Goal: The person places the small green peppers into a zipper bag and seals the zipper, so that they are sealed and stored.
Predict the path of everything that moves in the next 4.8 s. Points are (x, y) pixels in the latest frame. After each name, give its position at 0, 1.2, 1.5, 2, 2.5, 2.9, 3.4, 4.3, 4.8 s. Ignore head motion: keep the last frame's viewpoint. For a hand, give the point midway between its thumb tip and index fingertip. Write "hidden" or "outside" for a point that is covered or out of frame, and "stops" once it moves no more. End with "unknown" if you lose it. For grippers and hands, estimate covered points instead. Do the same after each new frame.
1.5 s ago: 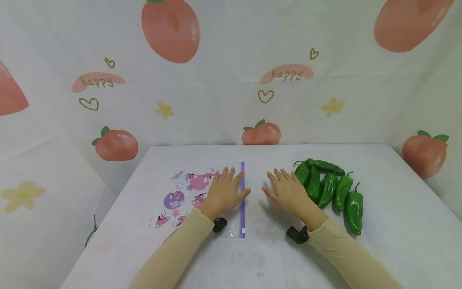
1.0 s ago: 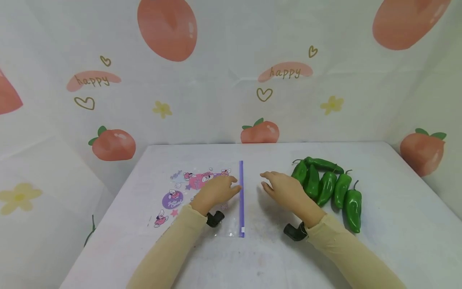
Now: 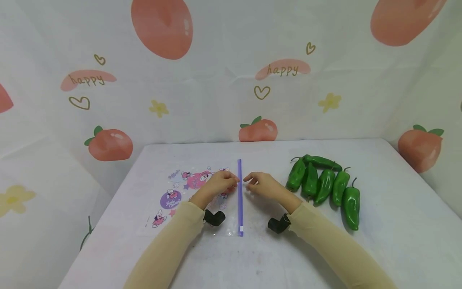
left hand: (235, 183) (237, 187) (238, 188) (238, 188) (237, 187) (235, 185) (234, 182) (226, 173) (227, 175)

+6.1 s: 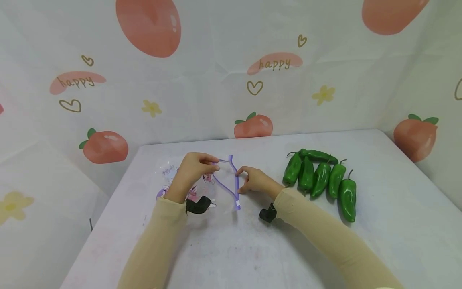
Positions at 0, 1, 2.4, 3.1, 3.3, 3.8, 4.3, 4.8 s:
right hand: (235, 185) (235, 185) (252, 166) (280, 155) (285, 153) (292, 153) (290, 158) (288, 159)

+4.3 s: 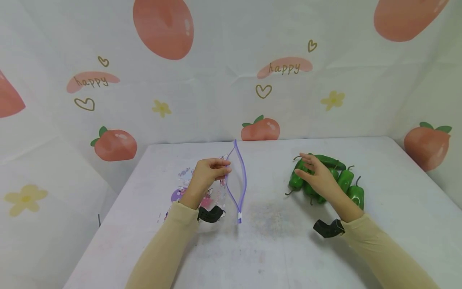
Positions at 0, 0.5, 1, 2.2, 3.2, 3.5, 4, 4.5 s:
green pepper: (298, 174) (297, 174) (296, 173) (288, 173) (286, 173) (285, 172) (281, 173) (281, 169)
right hand: (297, 162) (295, 163) (292, 164) (286, 171) (285, 174) (284, 174) (282, 174) (283, 170)

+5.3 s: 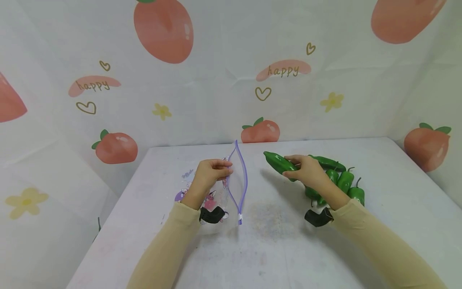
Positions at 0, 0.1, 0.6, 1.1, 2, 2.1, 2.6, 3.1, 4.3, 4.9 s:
green pepper: (280, 165) (279, 164) (274, 165) (270, 166) (263, 172) (263, 173) (259, 176) (257, 177) (253, 184) (250, 186)
right hand: (282, 166) (282, 166) (277, 167) (273, 169) (265, 174) (264, 174) (261, 178) (259, 180) (257, 183) (257, 183)

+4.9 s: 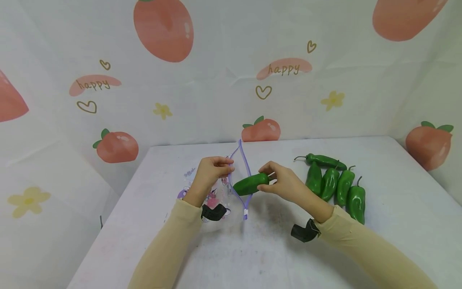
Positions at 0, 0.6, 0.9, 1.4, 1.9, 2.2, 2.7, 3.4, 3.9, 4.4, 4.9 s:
green pepper: (250, 185) (248, 186) (246, 186) (242, 187) (239, 186) (238, 186) (237, 187) stops
right hand: (257, 182) (255, 183) (255, 183) (257, 184) (256, 186) (257, 187) (255, 188) (253, 190) (251, 194) (248, 199) (248, 198)

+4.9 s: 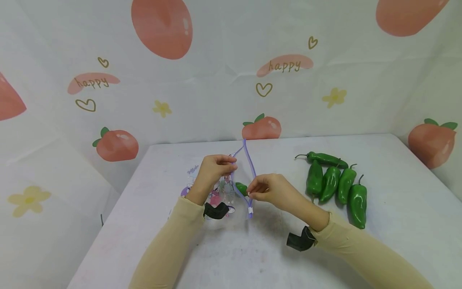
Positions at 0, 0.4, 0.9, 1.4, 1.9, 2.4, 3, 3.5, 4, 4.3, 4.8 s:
right hand: (248, 197) (250, 194) (257, 179) (271, 171) (285, 164) (291, 165) (295, 168) (296, 171) (299, 172) (300, 171) (303, 170)

